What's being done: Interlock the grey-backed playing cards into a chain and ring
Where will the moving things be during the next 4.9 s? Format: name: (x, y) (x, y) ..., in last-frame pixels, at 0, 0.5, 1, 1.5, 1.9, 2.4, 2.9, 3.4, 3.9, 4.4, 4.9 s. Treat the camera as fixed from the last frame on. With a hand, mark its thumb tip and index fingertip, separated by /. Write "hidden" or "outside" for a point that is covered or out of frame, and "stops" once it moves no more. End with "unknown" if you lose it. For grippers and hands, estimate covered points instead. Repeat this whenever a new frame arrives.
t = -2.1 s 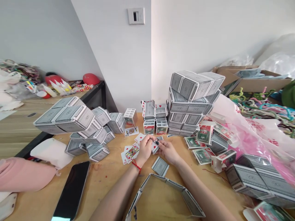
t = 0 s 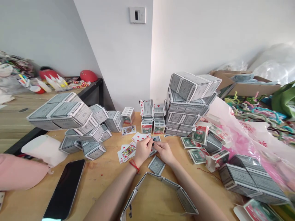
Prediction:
folded grey-backed playing card: (155, 144) (155, 143) (155, 140) (155, 143) (155, 143) (154, 137) (154, 139) (153, 140) (153, 141) (157, 144) (158, 144)
left hand: (153, 140)/(153, 146) (153, 140)/(154, 143) (149, 137)/(152, 142) (152, 139)/(151, 148) (152, 140)/(150, 149) (154, 139)/(154, 136) (149, 139)/(151, 131) (148, 137)/(151, 134) (150, 138)/(151, 135) (154, 139)/(155, 139) (155, 141)/(157, 139)
right hand: (153, 144)/(156, 151) (153, 145)/(152, 149) (160, 138)/(157, 140) (160, 138)/(158, 146) (160, 139)/(159, 149) (157, 139)/(156, 140) (158, 139)/(155, 140) (156, 142)/(155, 136) (157, 141)/(156, 135) (160, 138)/(158, 136) (161, 138)/(159, 136)

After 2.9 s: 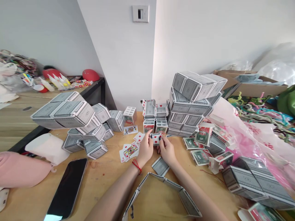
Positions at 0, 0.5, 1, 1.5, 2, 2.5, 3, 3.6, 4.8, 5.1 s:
folded grey-backed playing card: (156, 139) (155, 140) (155, 141) (159, 144) (160, 145) (160, 145) (168, 137) (168, 138) (166, 143) (165, 145)
left hand: (151, 139)/(153, 131) (150, 137)/(152, 134) (152, 138)/(153, 135) (156, 139)/(157, 139) (157, 141)/(159, 139) (157, 143)/(160, 140) (154, 139)/(154, 139) (161, 151)/(161, 151) (161, 153)/(161, 153) (161, 155)/(162, 155)
right hand: (160, 140)/(157, 140) (158, 142)/(157, 137) (159, 141)/(158, 136) (162, 139)/(159, 136) (163, 139)/(161, 136) (164, 139)/(162, 137) (170, 138)/(171, 137) (163, 140)/(166, 134) (171, 137)/(168, 137) (171, 137)/(165, 137)

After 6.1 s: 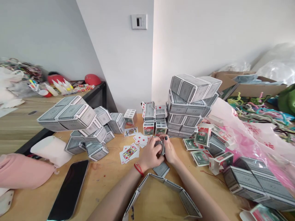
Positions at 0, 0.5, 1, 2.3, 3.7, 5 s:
folded grey-backed playing card: (163, 147) (163, 147) (162, 147) (161, 147) (161, 143) (161, 140)
left hand: (161, 155)/(160, 155) (161, 155)/(160, 155) (161, 153)/(160, 154) (158, 154)/(157, 156) (159, 146)/(158, 139) (160, 147)/(159, 137)
right hand: (166, 138)/(159, 138) (166, 139)/(157, 137) (165, 140)/(157, 135) (161, 143)/(158, 139) (162, 142)/(161, 135) (163, 143)/(162, 134)

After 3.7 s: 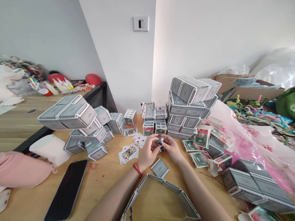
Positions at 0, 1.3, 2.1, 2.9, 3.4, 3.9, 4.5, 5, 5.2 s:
left hand: (159, 147)/(158, 140) (160, 148)/(159, 137) (160, 149)/(158, 137) (159, 149)/(158, 138) (158, 149)/(158, 137) (158, 149)/(158, 137) (157, 148)/(158, 137) (155, 142)/(155, 142) (157, 145)/(157, 146)
right hand: (161, 143)/(160, 136) (163, 144)/(162, 135) (162, 142)/(158, 139) (162, 143)/(159, 141) (161, 143)/(160, 144) (162, 143)/(159, 144) (160, 147)/(156, 145) (160, 143)/(159, 143) (163, 139)/(161, 146)

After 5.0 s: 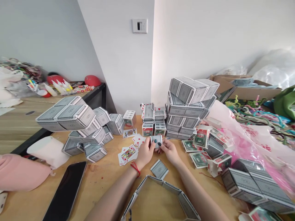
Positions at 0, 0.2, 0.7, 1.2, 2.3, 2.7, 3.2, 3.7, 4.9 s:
folded grey-backed playing card: (157, 142) (158, 144) (156, 146) (155, 143) (158, 146) (159, 147) (158, 148) (158, 154) (158, 154)
red diamond playing card: (138, 140) (138, 140) (138, 140) (138, 140) (139, 137) (146, 141) (149, 141) (154, 142) (160, 138)
left hand: (154, 143)/(154, 143) (157, 146)/(156, 147) (153, 142)/(155, 144) (156, 145)/(155, 146) (151, 146)/(148, 139) (148, 145)/(144, 136) (151, 146)/(148, 135) (157, 149)/(156, 139) (149, 145)/(146, 135)
right hand: (160, 144)/(159, 144) (162, 140)/(160, 147) (157, 144)/(159, 154) (160, 142)/(158, 150) (166, 142)/(165, 140) (166, 143)/(165, 141) (163, 142)/(162, 140) (159, 144)/(161, 139) (168, 139)/(168, 140)

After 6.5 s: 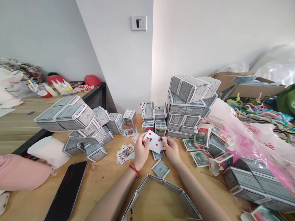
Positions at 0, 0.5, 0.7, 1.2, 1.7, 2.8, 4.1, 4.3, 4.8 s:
red diamond playing card: (154, 141) (157, 137) (160, 135) (157, 136) (156, 139) (156, 144) (157, 142) stops
red diamond playing card: hidden (155, 147) (147, 141) (145, 145) (137, 139) stops
left hand: (149, 140)/(147, 134) (148, 140)/(147, 135) (139, 137)/(140, 133) (138, 137)/(139, 133) (149, 141)/(150, 135) (150, 140)/(151, 137) (152, 140)/(149, 147) stops
right hand: (162, 140)/(162, 142) (167, 138)/(166, 143) (169, 136)/(169, 142) (167, 136)/(166, 140) (162, 140)/(161, 142) (160, 143)/(159, 142) (161, 142)/(161, 140) stops

